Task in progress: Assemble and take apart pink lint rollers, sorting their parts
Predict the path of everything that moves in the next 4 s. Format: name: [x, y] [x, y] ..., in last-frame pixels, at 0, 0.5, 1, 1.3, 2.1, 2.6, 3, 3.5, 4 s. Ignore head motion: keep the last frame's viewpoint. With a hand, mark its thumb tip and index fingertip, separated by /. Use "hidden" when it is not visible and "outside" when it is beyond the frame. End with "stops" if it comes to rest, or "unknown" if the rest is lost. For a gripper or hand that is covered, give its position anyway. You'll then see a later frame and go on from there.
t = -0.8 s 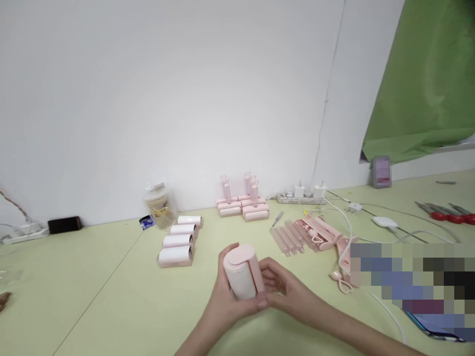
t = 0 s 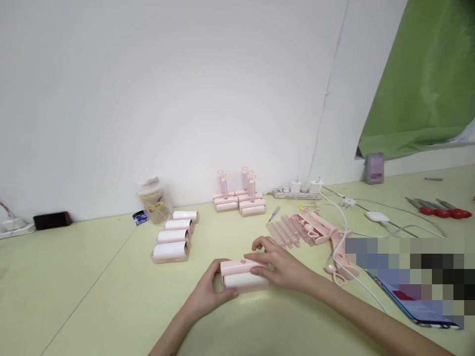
white lint roll: [245, 280] [247, 283] [249, 287] [250, 286] [249, 287] [249, 286] [249, 287] [246, 299] [245, 300]
pink roller frame: [243, 266] [243, 270] [247, 273] [247, 275] [247, 276] [246, 274] [247, 275] [253, 287] [254, 293]
translucent pink roller cover: [247, 287] [248, 289] [249, 294] [249, 293] [248, 294] [248, 293] [248, 294] [243, 306] [243, 308]
translucent pink handle tube: [275, 234] [272, 230] [251, 253] [244, 261] [232, 270] [238, 266] [240, 268] [244, 277] [242, 281]
left hand: [234, 292]/[231, 265] [235, 292]/[233, 263] [236, 297]/[233, 260] [237, 298]/[234, 261] [238, 298]/[236, 269] [238, 298]/[235, 268] [237, 298]/[235, 267] [235, 288]/[241, 259] [246, 305]/[244, 261]
right hand: [252, 270]/[241, 260] [264, 234]/[268, 227] [257, 246]/[249, 238] [256, 262]/[245, 250] [251, 270]/[239, 279] [236, 235]/[249, 259] [238, 238]/[254, 254] [241, 247]/[257, 262] [233, 257]/[252, 270]

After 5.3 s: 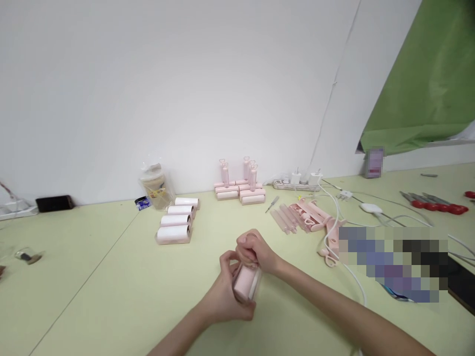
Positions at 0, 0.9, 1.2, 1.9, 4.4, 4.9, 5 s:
white lint roll: [253, 285] [245, 292] [244, 290] [244, 291] [229, 201] stops
pink roller frame: [243, 282] [247, 275] [247, 276] [249, 277] [228, 195] stops
translucent pink roller cover: [257, 288] [245, 297] [244, 296] [245, 297] [229, 204] stops
translucent pink handle tube: hidden [241, 260] [241, 258] [242, 261] [227, 182] stops
pink handle cap with loop: [328, 257] [321, 254] [275, 226] [241, 242] [226, 169] stops
white lint roll: [172, 232] [172, 232] [172, 232] [172, 232] [180, 232] [194, 232] [198, 229]
translucent pink roller cover: [173, 240] [173, 240] [173, 240] [173, 240] [180, 239] [198, 238] [201, 234]
left hand: [252, 305]/[241, 256] [250, 276]/[246, 235] [250, 266]/[258, 264] [250, 268]/[250, 270] [196, 212]/[185, 196] [189, 245]/[172, 243] [197, 242]/[181, 239]
right hand: [238, 239]/[255, 255] [325, 252]/[314, 256] [275, 232]/[267, 224] [238, 247]/[233, 252] [297, 261]/[296, 278] [284, 258]/[287, 276] [282, 257]/[283, 274]

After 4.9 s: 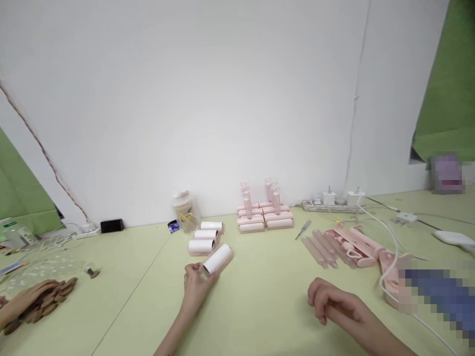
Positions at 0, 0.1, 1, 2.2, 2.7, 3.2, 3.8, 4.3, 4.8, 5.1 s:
white lint roll: [217, 259] [221, 256] [328, 301] [325, 300] [311, 339] [319, 345] [303, 324] [293, 305] [294, 308] [302, 317]
translucent pink roller cover: [221, 265] [224, 262] [284, 267] [252, 268] stops
round pink end cap: hidden hidden [351, 318] [277, 355] [270, 291] [290, 303] [277, 290] hidden hidden hidden
round pink end cap: hidden hidden [310, 287] [305, 284] [285, 332] hidden hidden hidden hidden [315, 349]
left hand: [213, 272]/[197, 269] [221, 270]/[205, 265] [272, 234]/[267, 249] outside/[297, 344] [268, 273]/[278, 278] [283, 289]/[301, 298] [278, 286]/[284, 273] [289, 329]/[293, 298] [302, 353]/[322, 355] outside/[289, 296]
right hand: [316, 301]/[323, 326] [313, 300]/[318, 323] [314, 270]/[297, 279] [307, 284]/[308, 282] [289, 339]/[288, 326] [289, 334]/[283, 305] [303, 294]/[289, 305] [304, 290]/[290, 287] [326, 346]/[289, 282] outside/[298, 284]

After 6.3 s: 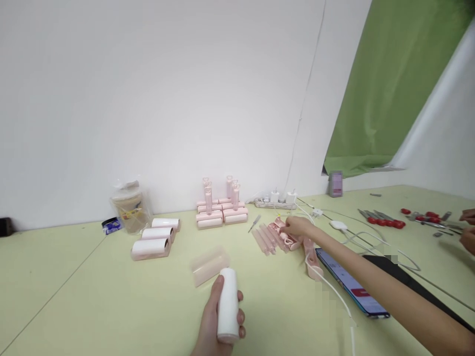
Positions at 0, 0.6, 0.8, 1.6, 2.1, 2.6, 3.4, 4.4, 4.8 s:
white lint roll: [228, 304] [223, 297] [218, 294] [229, 298] [232, 306] outside [236, 286] [242, 307] [243, 307]
translucent pink roller cover: [209, 265] [209, 265] [209, 265] [209, 265] [209, 265] [209, 265] [209, 265] [209, 265] [244, 314]
round pink end cap: [228, 337] [226, 329] [221, 326] [231, 334] hidden hidden [227, 251] hidden hidden
pink roller frame: [312, 259] [301, 262] [294, 269] [247, 312] [242, 337] outside [251, 278] [239, 292] [242, 292]
left hand: [226, 274]/[234, 286] [217, 270]/[227, 278] [213, 272]/[220, 276] [225, 269]/[231, 270] [251, 338]/[237, 280] outside/[252, 335] [233, 302]/[205, 250] [228, 330]/[224, 287] [224, 326]/[221, 283]
right hand: [284, 227]/[285, 225] [306, 242]/[310, 242] unknown

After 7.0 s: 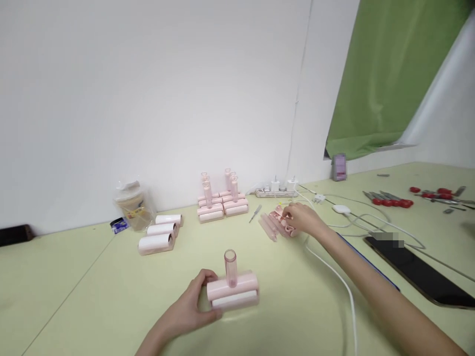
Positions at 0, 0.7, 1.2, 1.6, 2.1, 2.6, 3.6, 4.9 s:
white lint roll: [235, 299] [235, 300] [235, 297] [234, 299] [237, 299] [239, 303] [215, 235] [215, 222]
translucent pink roller cover: [235, 306] [236, 306] [235, 304] [234, 305] [237, 304] [240, 309] [216, 239] hidden
pink roller frame: [232, 286] [235, 287] [238, 285] [236, 286] [239, 287] [241, 290] [214, 226] [214, 215]
translucent pink handle tube: [231, 268] [231, 268] [232, 267] [229, 268] [230, 270] [231, 273] [212, 213] [212, 201]
pink handle cap with loop: [286, 219] [267, 227] [230, 244] [225, 246] [224, 248] [227, 251] [211, 198] [210, 189]
white lint roll: [155, 242] [155, 242] [155, 242] [155, 242] [155, 242] [155, 242] [153, 241] [256, 268]
translucent pink roller cover: [156, 249] [156, 249] [156, 249] [156, 249] [156, 249] [156, 249] [155, 249] [244, 257]
left hand: [216, 312]/[217, 283] [233, 275]/[226, 241] [245, 263]/[240, 268] [232, 258]/[242, 253] [229, 243]/[233, 269] [219, 251]/[233, 273] [159, 237]/[140, 231] [257, 248]/[248, 223]
right hand: [289, 219]/[285, 222] [267, 213]/[268, 219] [226, 251]/[226, 257] [226, 250]/[222, 260] [225, 255]/[218, 263] [226, 262]/[216, 249] [221, 227]/[221, 222] [252, 246]/[240, 254]

